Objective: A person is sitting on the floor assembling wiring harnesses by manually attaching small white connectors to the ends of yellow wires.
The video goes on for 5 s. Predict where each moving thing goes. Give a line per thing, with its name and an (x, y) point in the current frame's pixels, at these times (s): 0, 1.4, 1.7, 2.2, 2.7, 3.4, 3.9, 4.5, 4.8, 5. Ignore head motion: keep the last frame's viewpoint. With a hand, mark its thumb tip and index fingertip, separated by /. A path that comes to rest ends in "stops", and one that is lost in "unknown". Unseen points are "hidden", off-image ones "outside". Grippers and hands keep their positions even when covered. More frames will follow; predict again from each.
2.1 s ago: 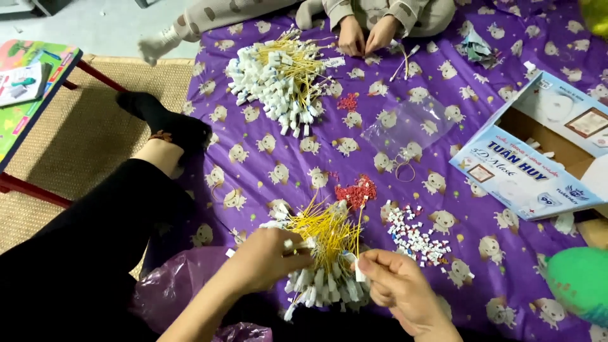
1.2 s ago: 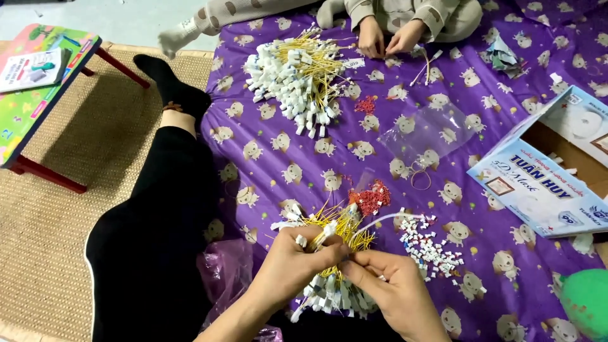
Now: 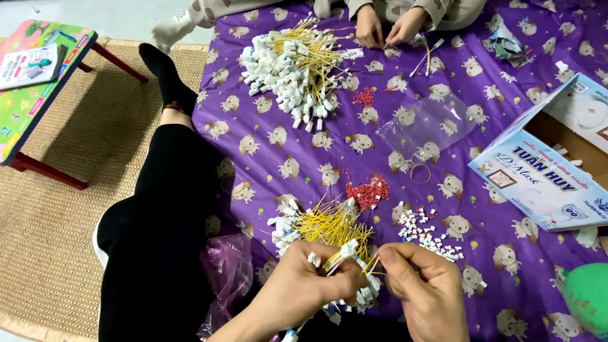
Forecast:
small bunch of wires with white connectors: (334, 258) (337, 260) (330, 253) (324, 251) (329, 251) (339, 256) (338, 252) (340, 255) (337, 251) (339, 249)
yellow and white wire with plug: (367, 269) (366, 275) (360, 281) (356, 276) (358, 277) (363, 280) (362, 277) (365, 271) stops
left hand: (355, 284)/(361, 287) (356, 285)/(363, 289) (352, 276)/(355, 283) (345, 273)/(351, 280) (345, 280)/(353, 286) (353, 285)/(356, 293) (354, 281)/(357, 289) (360, 281)/(359, 288) (355, 281)/(355, 283) (352, 282)/(352, 284)
right hand: (388, 259)/(374, 256) (376, 266)/(365, 276) (386, 255)/(371, 248) (378, 250)/(360, 254) (375, 265)/(362, 255) (380, 266)/(366, 271) (375, 271)/(363, 273) (379, 267)/(365, 268) (374, 267)/(361, 268) (372, 266)/(360, 269)

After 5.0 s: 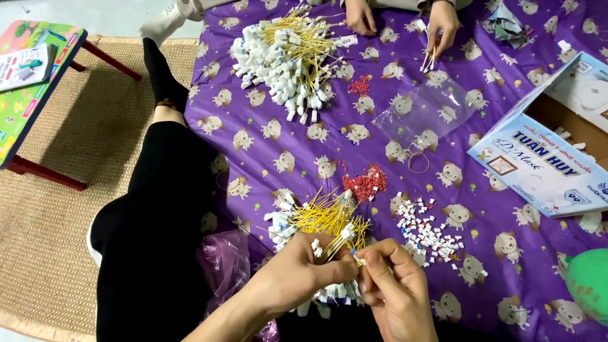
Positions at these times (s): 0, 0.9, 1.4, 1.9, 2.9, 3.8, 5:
small bunch of wires with white connectors: (334, 243) (336, 242) (339, 242) (296, 219) (301, 266) (307, 264) (328, 273)
yellow and white wire with plug: hidden hidden hidden hidden (369, 266) (341, 286) (362, 277)
left hand: (349, 276)/(349, 278) (349, 272)/(349, 277) (345, 265)/(337, 268) (314, 230)/(319, 244) (323, 280)/(322, 293) (336, 276)/(340, 275) (354, 294)/(357, 302)
right hand: (369, 259)/(357, 262) (365, 259)/(355, 261) (366, 259)/(357, 261) (415, 234)/(386, 242) (347, 305)/(335, 294) (335, 309)/(331, 315) (381, 274)/(367, 266)

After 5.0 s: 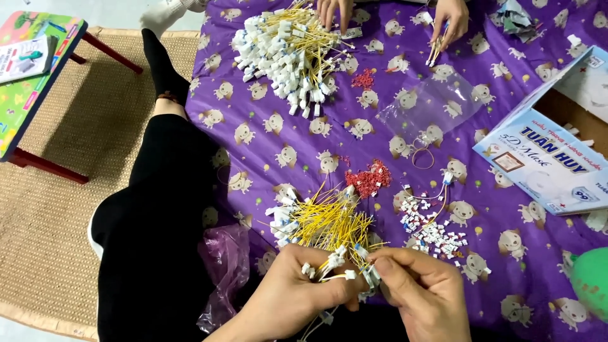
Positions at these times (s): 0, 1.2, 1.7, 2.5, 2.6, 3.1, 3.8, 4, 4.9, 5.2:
small bunch of wires with white connectors: (329, 266) (334, 264) (332, 266) (329, 262) (329, 262) (332, 264) (316, 248) (319, 250) (325, 259) (327, 256)
yellow and white wire with plug: (363, 271) (364, 274) (364, 277) (365, 271) (367, 271) (366, 275) (348, 267) (350, 264) (361, 277) (359, 277)
left hand: (355, 288)/(358, 296) (363, 283)/(359, 300) (358, 286)/(358, 301) (359, 278)/(358, 296) (360, 278)/(359, 295) (360, 284)/(358, 297) (343, 269)/(342, 283) (340, 274)/(344, 283) (346, 287)/(349, 293) (346, 283)/(350, 291)
right hand: (382, 268)/(369, 259) (377, 268)/(363, 274) (373, 269)/(362, 277) (378, 267)/(368, 271) (378, 267)/(369, 272) (375, 266)/(364, 269) (377, 247)/(358, 248) (372, 257)/(354, 251) (376, 270)/(357, 273) (377, 266)/(357, 269)

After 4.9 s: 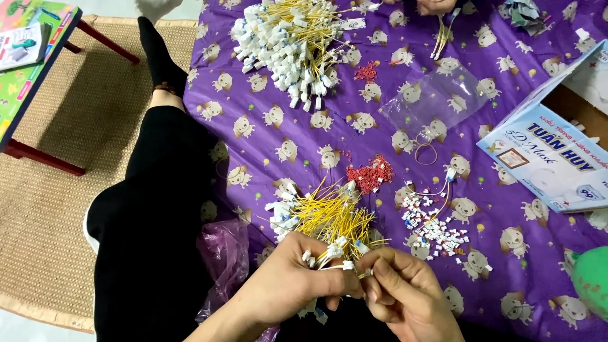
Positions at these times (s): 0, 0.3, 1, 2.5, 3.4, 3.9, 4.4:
small bunch of wires with white connectors: (328, 256) (329, 253) (331, 246) (311, 233) (312, 242) (334, 264) (333, 269)
yellow and white wire with plug: hidden hidden hidden hidden (329, 276) (367, 250) (373, 260)
left hand: (350, 285)/(352, 291) (349, 281)/(353, 289) (349, 277)/(346, 283) (315, 248)/(310, 248) (333, 255)/(333, 260) (351, 273)/(345, 277) (363, 279)/(340, 296)
right hand: (379, 266)/(359, 270) (381, 263)/(359, 265) (375, 265)/(357, 259) (338, 266)/(332, 279) (327, 289)/(321, 293) (390, 252)/(372, 246) (391, 258)/(372, 250)

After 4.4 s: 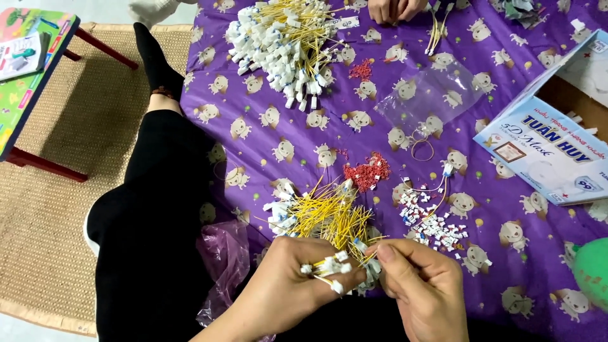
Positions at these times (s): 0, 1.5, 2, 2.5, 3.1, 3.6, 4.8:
small bunch of wires with white connectors: (327, 269) (317, 259) (329, 266) (334, 264) (340, 273) (339, 276) (311, 257)
yellow and white wire with plug: (367, 258) (363, 255) (361, 251) (361, 255) (359, 256) (357, 256) (346, 251)
left hand: (357, 278)/(334, 295) (347, 268)/(351, 279) (349, 279)/(350, 285) (348, 278)/(354, 289) (348, 283)/(340, 280) (341, 284)/(338, 275) (331, 276)/(332, 286)
right hand: (385, 256)/(366, 249) (375, 259)/(364, 257) (374, 257)/(360, 253) (374, 256)/(357, 255) (371, 256)/(356, 252) (367, 260)/(353, 260) (376, 255)/(352, 236)

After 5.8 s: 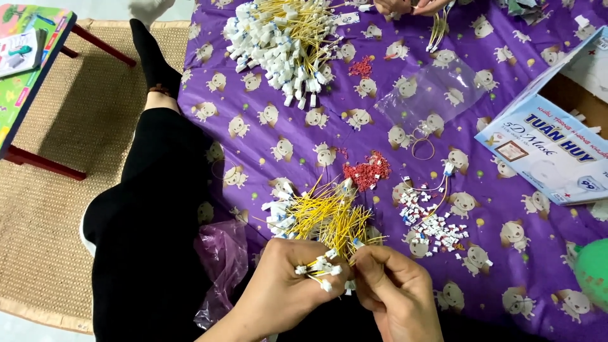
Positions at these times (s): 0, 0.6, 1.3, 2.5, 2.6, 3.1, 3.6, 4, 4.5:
small bunch of wires with white connectors: (319, 268) (309, 256) (314, 254) (283, 207) (300, 216) (328, 258) (316, 248) (302, 241) (318, 249)
yellow and white wire with plug: hidden hidden hidden hidden hidden hidden (347, 252) (361, 256) (352, 261)
large bundle of yellow wires with white plugs: (322, 228) (322, 228) (322, 228) (322, 228) (322, 228) (325, 232) (334, 243) (341, 233) (347, 232)
left hand: (340, 283)/(335, 289) (328, 276)/(330, 285) (337, 281)/(338, 292) (307, 219)/(319, 243) (312, 232)/(317, 235) (317, 270)/(315, 264) (327, 258)/(326, 276) (318, 252)/(314, 263) (340, 259)/(339, 263)
right hand: (364, 262)/(349, 262) (375, 266)/(340, 242) (368, 273)/(355, 256) (407, 235)/(386, 225) (416, 227)/(392, 223) (346, 271)/(352, 266) (342, 276)/(339, 269) (347, 292)/(351, 284) (345, 278)/(344, 279)

